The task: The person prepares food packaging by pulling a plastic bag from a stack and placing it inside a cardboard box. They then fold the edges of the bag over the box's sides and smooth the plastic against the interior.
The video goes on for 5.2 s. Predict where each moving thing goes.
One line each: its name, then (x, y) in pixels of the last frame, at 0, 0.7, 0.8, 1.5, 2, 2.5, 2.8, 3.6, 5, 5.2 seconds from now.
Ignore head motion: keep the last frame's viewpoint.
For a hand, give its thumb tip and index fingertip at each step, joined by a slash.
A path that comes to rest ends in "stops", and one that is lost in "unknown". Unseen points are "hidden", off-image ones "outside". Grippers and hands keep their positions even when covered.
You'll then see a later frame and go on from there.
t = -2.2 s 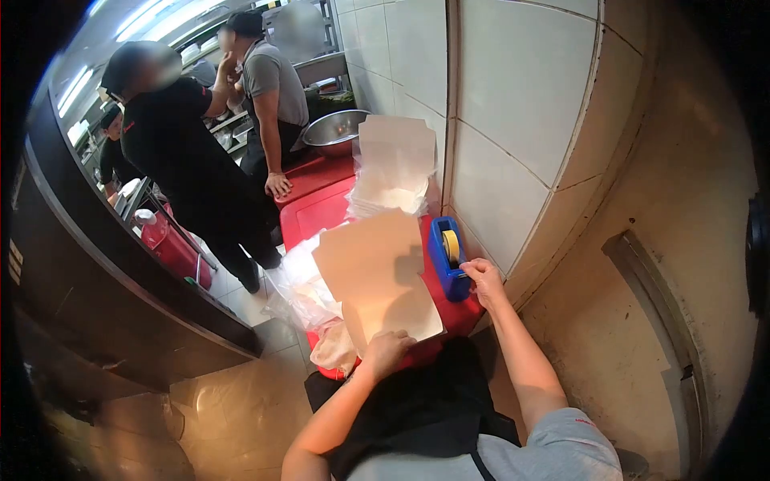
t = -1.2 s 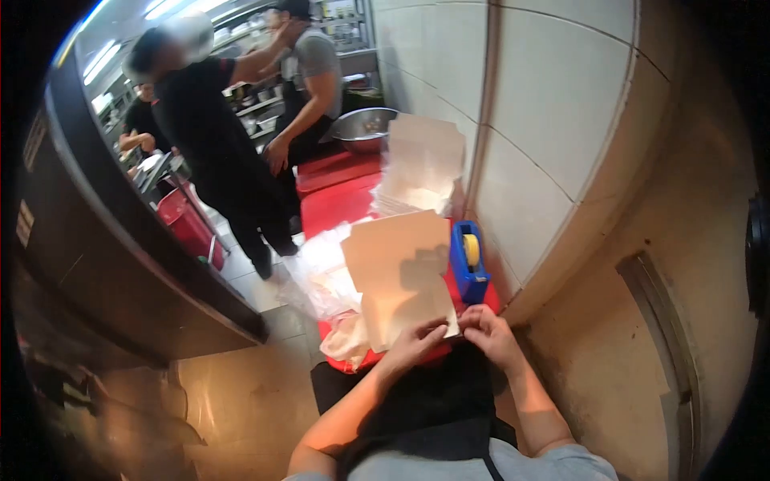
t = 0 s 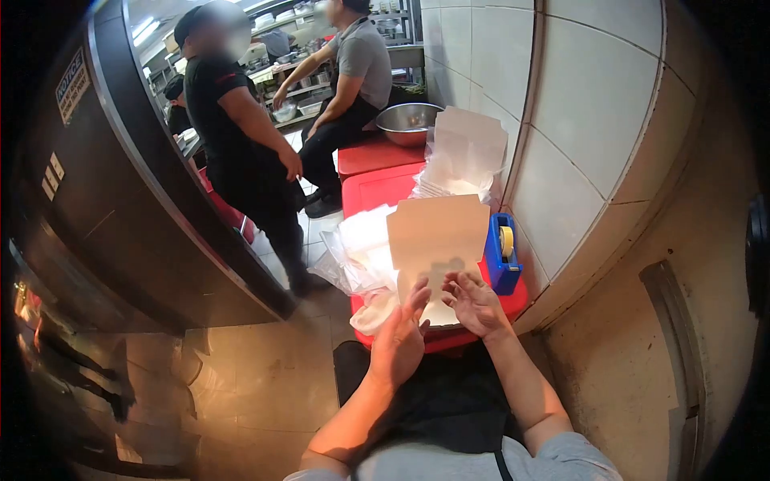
brown and white cardboard takeout box: (438, 255) (438, 255) (438, 255) (438, 255) (438, 255) (440, 262) (443, 265) (456, 255) stops
clear plastic liner: hidden hidden hidden hidden hidden hidden hidden (351, 270) (334, 251) (343, 250)
small piece of clear tape: (438, 290) (426, 289) (429, 288) (428, 289) (422, 300) (439, 286) hidden hidden hidden hidden
left hand: (396, 307)/(427, 289) (409, 306)/(416, 279) (419, 313)/(407, 280) (424, 299)/(433, 291) (420, 298)/(414, 295) (397, 317)/(379, 296) (428, 329)/(416, 309) (364, 294)/(356, 283) (346, 264)/(336, 257) (338, 268)/(337, 268)
right hand: (465, 277)/(454, 275) (435, 291)/(433, 289) (435, 291)/(435, 291) (433, 291)/(438, 295) (426, 306)/(425, 304) (437, 289)/(436, 283) (445, 313)/(449, 307) (388, 324)/(387, 319) (339, 259)/(356, 269) (347, 247)/(365, 258)

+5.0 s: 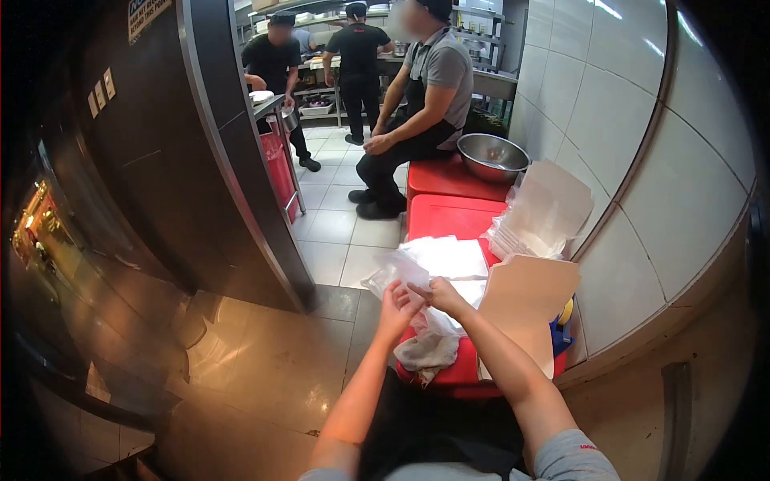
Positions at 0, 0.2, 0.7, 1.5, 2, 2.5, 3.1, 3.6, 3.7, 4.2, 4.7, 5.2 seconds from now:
clear plastic liner: (405, 277) (413, 278) (427, 262) (451, 208) (465, 143) (433, 394) (550, 337) (525, 337) (529, 327) (519, 327) (520, 338) (533, 346)
left hand: (417, 296)/(405, 284) (402, 294)/(399, 293) (414, 324)/(412, 315) (431, 298)/(400, 282) (434, 262)/(393, 244) (401, 371)/(405, 345) (489, 339)/(499, 343) (463, 322)/(466, 329) (459, 323)/(466, 332) (452, 333)/(454, 339) (469, 370)/(454, 351) (494, 395)/(483, 349)
right hand: (408, 286)/(420, 301) (420, 277)/(434, 293) (454, 244)/(453, 244) (483, 208)/(481, 216) (489, 180)/(489, 173) (488, 474)/(457, 464) (640, 294)/(612, 284) (558, 351)/(567, 338) (582, 324)/(591, 313) (563, 358)/(577, 345) (560, 374)/(570, 362) (566, 386)/(573, 376)

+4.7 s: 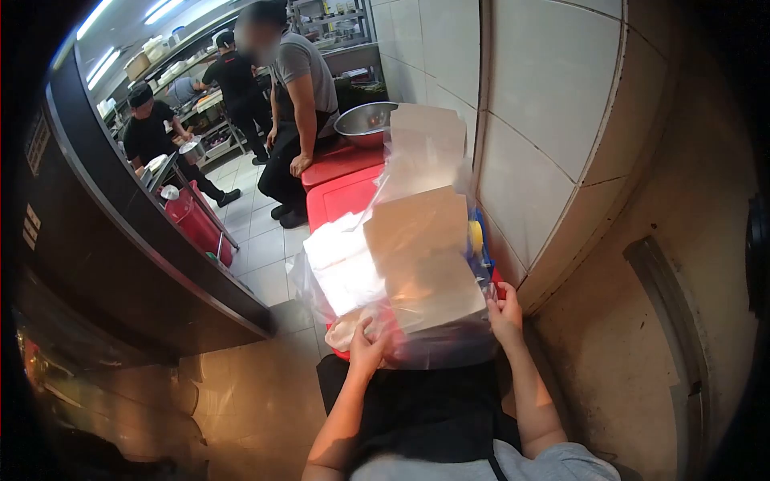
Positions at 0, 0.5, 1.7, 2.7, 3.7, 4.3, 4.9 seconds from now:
brown and white cardboard takeout box: (422, 260) (422, 260) (420, 254) (422, 259) (421, 241) (401, 202) (474, 353)
clear plastic liner: (427, 283) (432, 287) (422, 275) (424, 279) (424, 252) (400, 212) (394, 389)
left hand: (387, 332)/(371, 319) (391, 350)/(364, 309) (444, 311)/(442, 286) (417, 334)/(422, 322) (417, 304)/(417, 296) (415, 320)/(432, 308) (432, 280)/(459, 293)
right hand: (489, 302)/(498, 286) (505, 311)/(509, 299) (444, 273)/(444, 266) (461, 342)/(461, 302) (446, 297)/(440, 293) (434, 290)/(433, 281) (426, 348)/(415, 337)

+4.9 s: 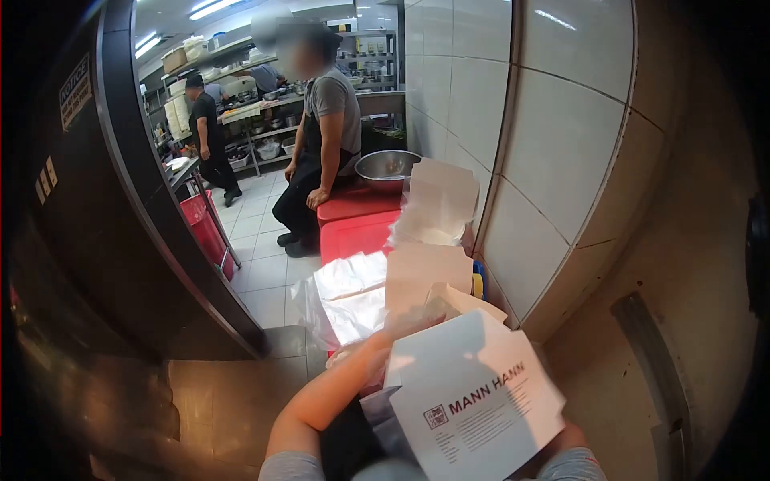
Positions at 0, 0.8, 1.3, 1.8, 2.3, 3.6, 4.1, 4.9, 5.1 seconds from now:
brown and white cardboard takeout box: (472, 385) (503, 145) (446, 209) (438, 213) (439, 207) stops
brown and white cardboard takeout box: (430, 286) (431, 315) (436, 334) (430, 316) (427, 328) (414, 307) stops
clear plastic liner: (391, 415) (484, 123) (438, 214) (430, 219) (434, 214) stops
small piece of clear tape: hidden hidden hidden hidden hidden hidden (472, 335) (423, 323) (418, 322)
left hand: (447, 314)/(467, 328) (420, 384)/(420, 381) (423, 397)/(425, 393) (398, 379)/(412, 370) (412, 394)/(418, 383) unknown
right hand: (430, 377)/(422, 366) (451, 145)/(444, 138) (414, 239)/(414, 232) (439, 240)/(440, 223) (497, 324)/(503, 316) unknown

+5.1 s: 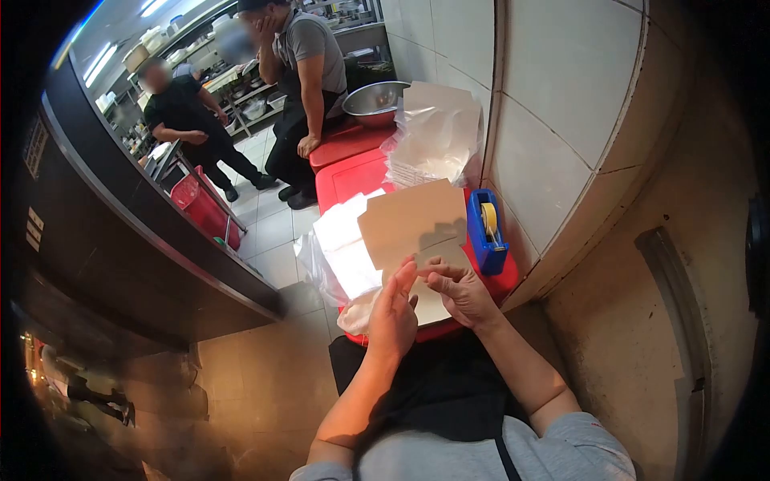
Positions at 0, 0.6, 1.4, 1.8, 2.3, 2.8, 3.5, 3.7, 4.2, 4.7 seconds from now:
brown and white cardboard takeout box: (417, 247) (417, 247) (417, 247) (423, 254) (436, 247) stops
clear plastic liner: hidden hidden hidden hidden hidden (331, 252) (336, 257) (327, 251) (273, 253) (324, 273)
left hand: (390, 279)/(412, 261) (398, 279)/(408, 266) (422, 292)/(417, 279) (409, 316)/(391, 295) (366, 328)/(358, 322) (314, 281)/(310, 286) (302, 309)/(311, 303) (294, 304)/(300, 302) (210, 294)/(209, 285) (291, 423)/(314, 383)
right hand: (433, 282)/(426, 271) (427, 280)/(428, 280) (431, 278)/(428, 280) (432, 294)/(435, 292) (420, 285)/(413, 283) (354, 322)/(354, 311) (373, 197)/(381, 193) (345, 246)/(338, 230) (357, 256)/(357, 241) (386, 179)/(374, 164)

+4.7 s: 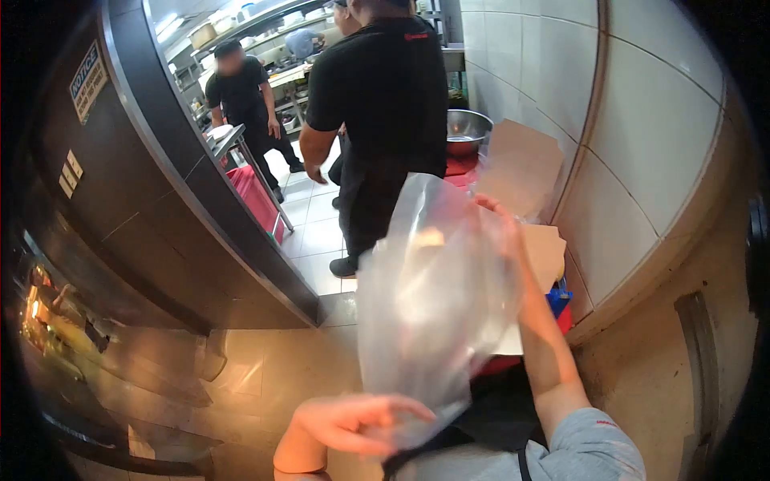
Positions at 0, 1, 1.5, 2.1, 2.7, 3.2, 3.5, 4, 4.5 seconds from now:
clear plastic liner: (433, 301) (534, 428) (572, 359) (524, 396) (518, 341) (506, 317) (509, 297) (505, 298) (505, 311)
left hand: (385, 452)/(420, 413) (447, 459)/(468, 436) (463, 380)/(439, 365) (465, 381)/(464, 371) (462, 318)/(470, 322) (453, 294)/(461, 301) (451, 301)/(448, 300) (448, 350)/(439, 323) (457, 370)/(451, 347)
right hand: (488, 214)/(478, 197) (520, 408)/(521, 399) (546, 377)/(559, 381) (614, 391)/(614, 393) (571, 328)/(583, 306) (562, 315)/(563, 300) (553, 323)/(560, 305) (553, 360)/(565, 327) (552, 372)/(551, 353)

